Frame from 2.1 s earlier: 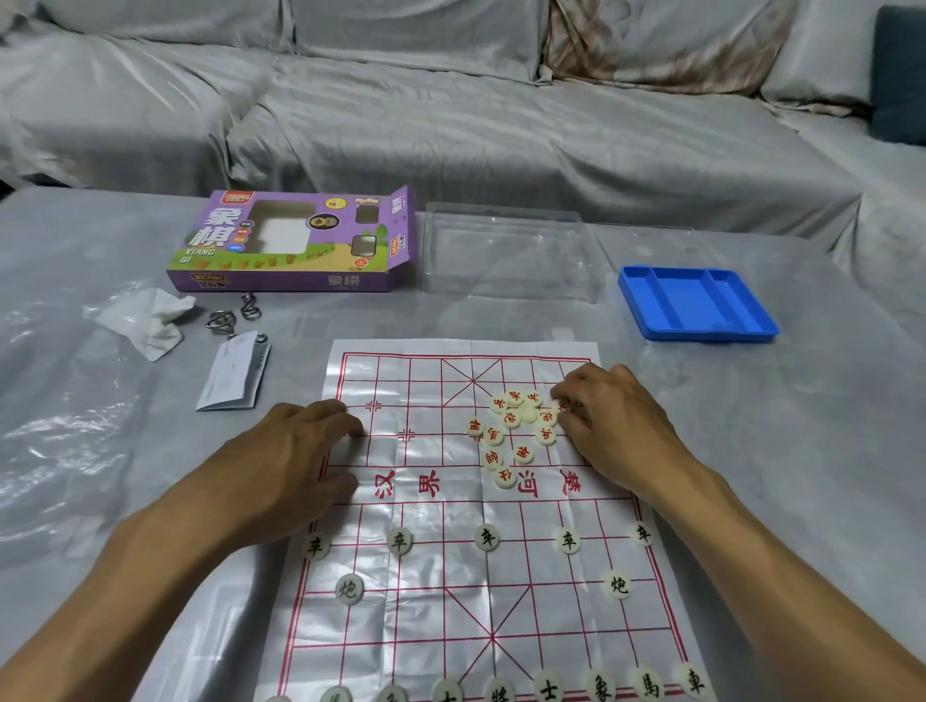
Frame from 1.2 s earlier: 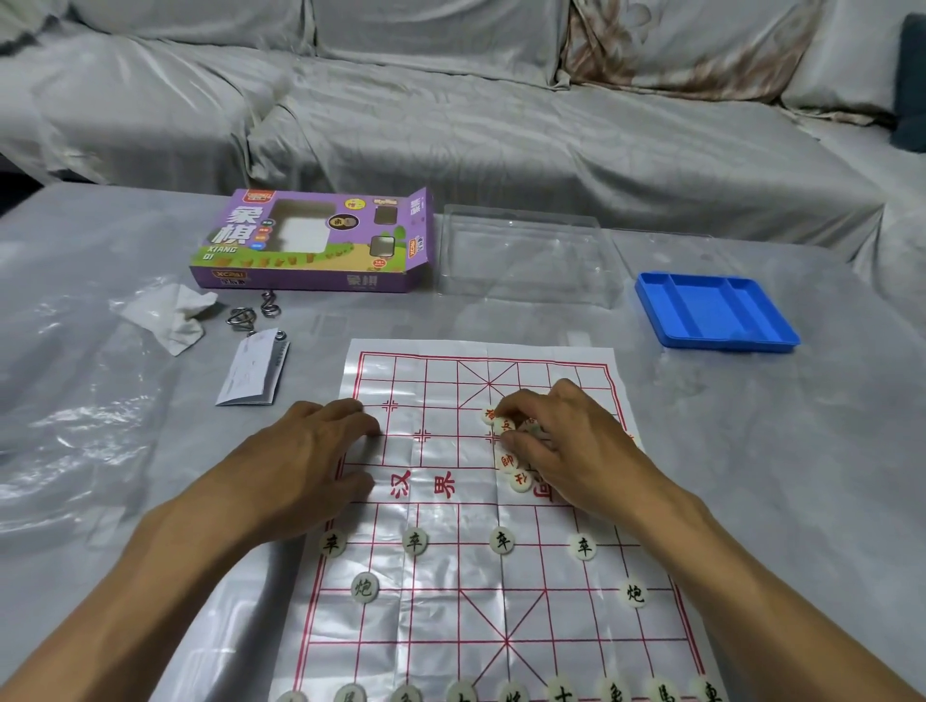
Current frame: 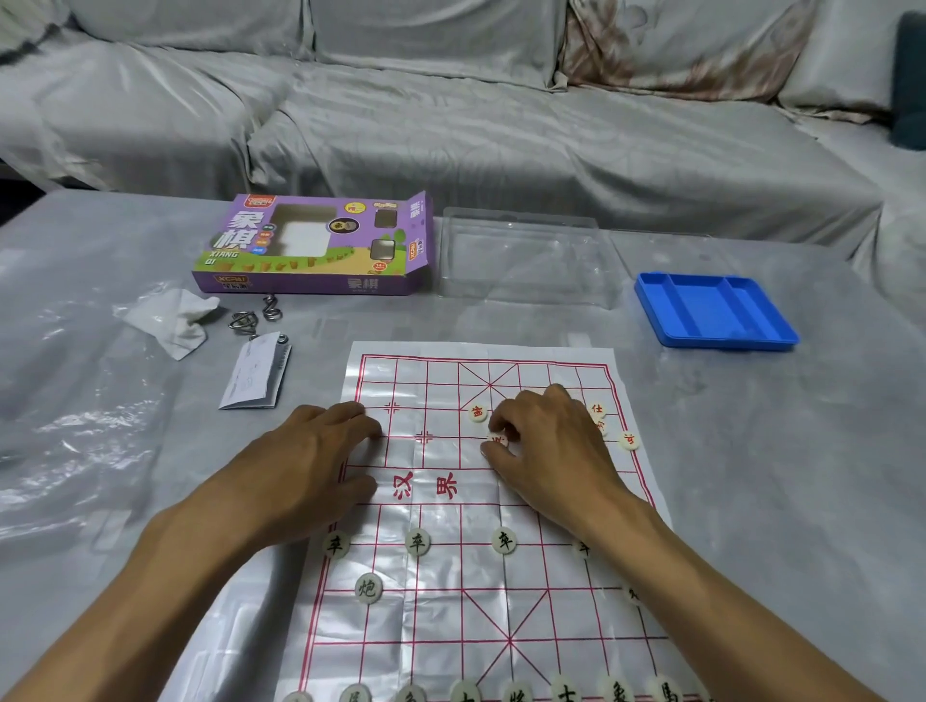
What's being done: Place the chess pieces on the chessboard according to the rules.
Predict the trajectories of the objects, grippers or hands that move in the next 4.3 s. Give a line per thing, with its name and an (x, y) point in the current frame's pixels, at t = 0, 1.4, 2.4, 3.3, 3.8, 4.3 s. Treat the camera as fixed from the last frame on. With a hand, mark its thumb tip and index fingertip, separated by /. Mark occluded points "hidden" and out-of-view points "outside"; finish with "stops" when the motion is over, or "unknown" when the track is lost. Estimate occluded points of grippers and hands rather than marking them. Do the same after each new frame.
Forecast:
right hand: (486, 428)/(489, 417) (546, 370)/(541, 339) (542, 411)/(540, 398) (567, 387)/(555, 382) (516, 401)/(510, 398) (512, 408)/(509, 396)

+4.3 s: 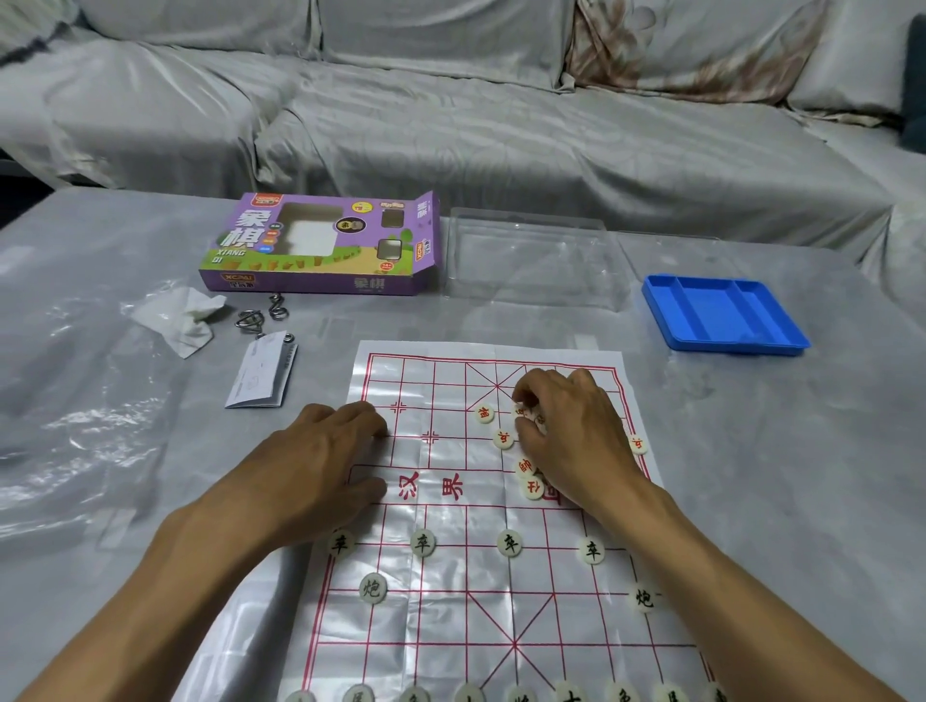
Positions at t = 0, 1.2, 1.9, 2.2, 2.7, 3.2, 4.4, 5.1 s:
round red soldier chess piece: (522, 410) (436, 440) stops
round red soldier chess piece: (573, 443) (573, 443) (573, 443) (573, 443) (573, 443) (573, 443) (573, 443) (526, 417)
left hand: (392, 472)/(396, 421) (388, 471)/(392, 428) (392, 471)/(392, 425) (392, 470)/(394, 418) (400, 458)/(397, 413) (401, 461)/(398, 412) (402, 462)/(399, 412) (390, 464)/(389, 404)
right hand: (519, 410)/(516, 398) (440, 433)/(434, 414) (432, 427)/(428, 397) (556, 336)/(539, 319) (605, 389)/(598, 369) (614, 386)/(610, 376) (582, 439)/(564, 422) (516, 426)/(511, 404)

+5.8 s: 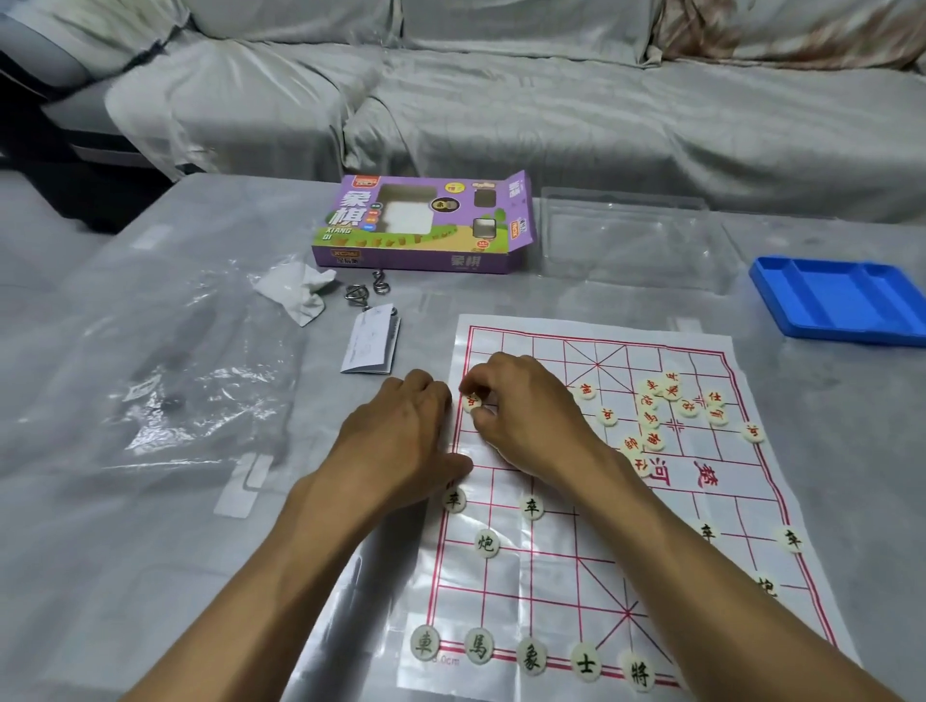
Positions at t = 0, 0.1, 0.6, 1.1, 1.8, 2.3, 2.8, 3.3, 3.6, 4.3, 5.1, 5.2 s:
round red chariot chess piece: (671, 391) (671, 391) (671, 391) (671, 391) (671, 391) (667, 386) (675, 391) (692, 448) (698, 452) stops
left hand: (474, 451)/(449, 404) (473, 451)/(449, 404) (474, 453)/(455, 392) (484, 443)/(461, 392) (488, 444)/(464, 386) stops
right hand: (474, 401)/(460, 385) (473, 400)/(461, 384) (491, 395)/(479, 359) (658, 364)/(649, 338) (698, 382)/(701, 352) (664, 380)/(659, 359) (672, 389)/(656, 372) (686, 458)/(675, 437) (724, 395)/(719, 387) (728, 399)/(720, 380) (678, 431)/(650, 417) (672, 434)/(656, 424)

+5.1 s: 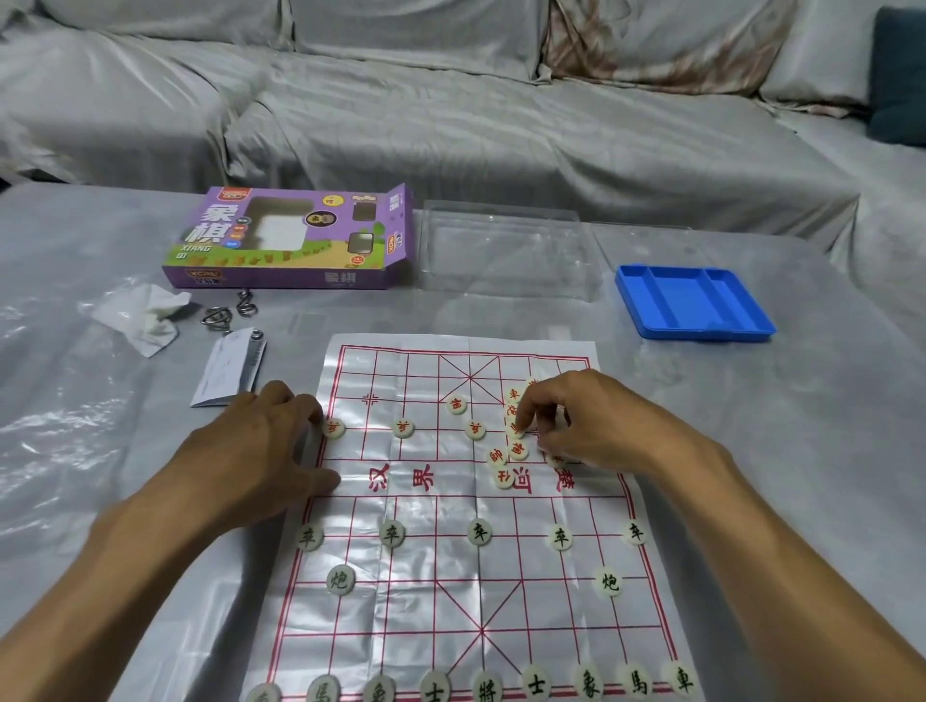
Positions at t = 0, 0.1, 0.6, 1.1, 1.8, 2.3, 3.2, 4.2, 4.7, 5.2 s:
round red cannon chess piece: (512, 412) (512, 412) (512, 412) (514, 412) (483, 398) (374, 396) stops
right hand: (538, 439)/(513, 427) (532, 443)/(518, 434) (535, 423)/(512, 391) (522, 413)/(501, 395) (476, 404)/(479, 391) (373, 397)/(378, 387) (424, 376)/(428, 351) (564, 413)/(554, 380) (557, 400)/(558, 380) (569, 402)/(568, 380)

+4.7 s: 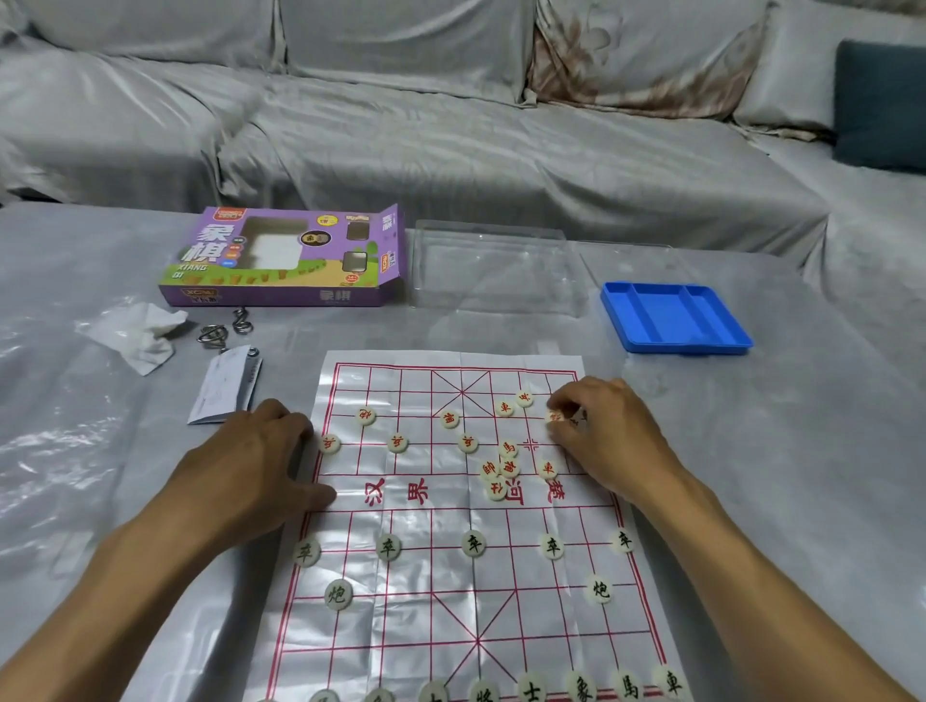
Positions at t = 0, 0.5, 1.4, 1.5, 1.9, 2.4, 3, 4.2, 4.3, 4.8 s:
round red advisor chess piece: hidden (566, 417) (533, 431) (533, 431) (533, 431) (533, 431) (533, 431) hidden hidden (535, 463)
round red elephant chess piece: hidden (561, 444) (551, 455) (551, 455) (551, 455) (551, 455) (551, 455) (542, 453) (544, 455) (553, 467)
right hand: (548, 413)/(548, 394) (559, 415)/(557, 393) (553, 415)/(551, 388) (554, 418)/(554, 388) (582, 463)/(575, 430) (587, 447)/(589, 423) (543, 437)/(526, 412) (542, 445)/(507, 424) (548, 446)/(512, 435) (541, 448)/(503, 446)

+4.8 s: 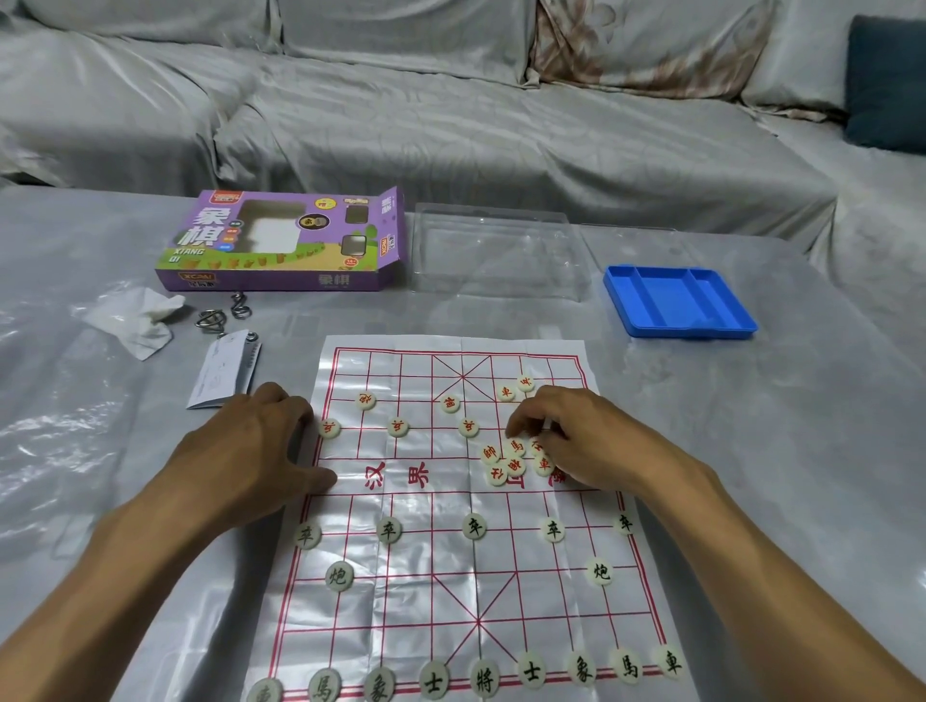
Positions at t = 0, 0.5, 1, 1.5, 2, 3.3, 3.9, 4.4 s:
round red soldier chess piece: (525, 382) (525, 382) (525, 382) (526, 395) (530, 412) (536, 420) hidden hidden
right hand: (542, 432)/(504, 431) (556, 417)/(531, 414) (579, 394)/(565, 375) (530, 399)/(518, 379) (517, 412)/(517, 381) (525, 410)/(523, 377) (530, 400)/(497, 388) (504, 393)/(511, 382)

